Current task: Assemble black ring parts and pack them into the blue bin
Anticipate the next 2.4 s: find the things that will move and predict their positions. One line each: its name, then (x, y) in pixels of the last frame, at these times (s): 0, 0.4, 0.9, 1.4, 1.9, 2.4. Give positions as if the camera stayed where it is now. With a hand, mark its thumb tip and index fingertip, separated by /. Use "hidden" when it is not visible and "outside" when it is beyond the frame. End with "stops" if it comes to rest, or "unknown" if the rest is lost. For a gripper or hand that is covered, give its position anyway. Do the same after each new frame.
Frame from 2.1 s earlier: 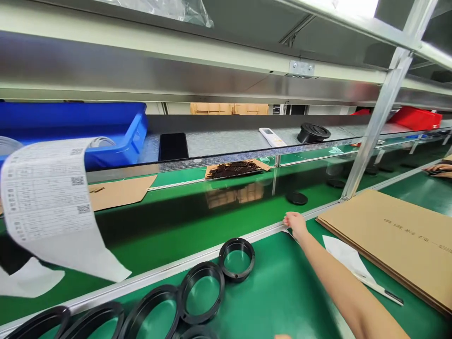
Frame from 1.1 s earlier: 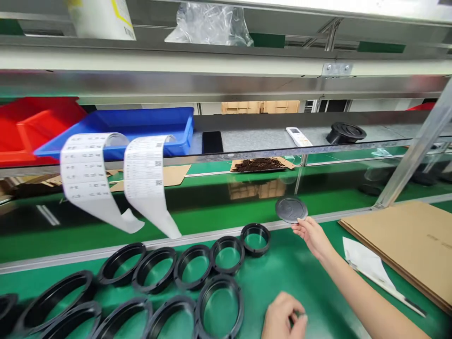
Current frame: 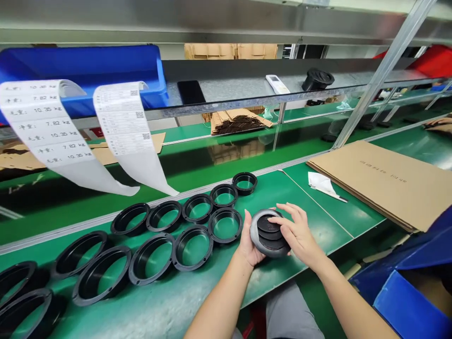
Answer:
round black louvered vent: (270, 233) (280, 236) (277, 234) (278, 235) (275, 232) (268, 239)
left hand: (248, 212)/(277, 215) (257, 217)/(277, 216) (255, 213)/(278, 215) (256, 214)/(278, 216) (252, 212)/(277, 216) (252, 212)/(281, 222)
right hand: (282, 227)/(270, 223) (286, 225)/(275, 230) (280, 221)/(273, 229) (281, 222)/(273, 229) (283, 242)/(271, 225) (266, 259)/(260, 221)

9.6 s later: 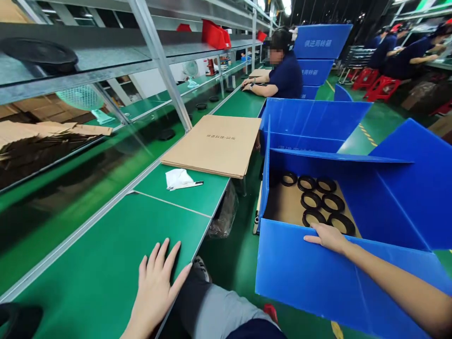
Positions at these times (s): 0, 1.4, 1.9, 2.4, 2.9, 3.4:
large blue bin with flaps: (339, 217) (247, 221) stops
bunch of black plastic rings: hidden hidden hidden hidden (74, 290) (85, 260)
left hand: (185, 266)/(179, 243) (198, 272)/(187, 247) (196, 274)/(186, 251) (201, 304)/(200, 281) (185, 316)/(188, 294) (178, 304)/(181, 281)

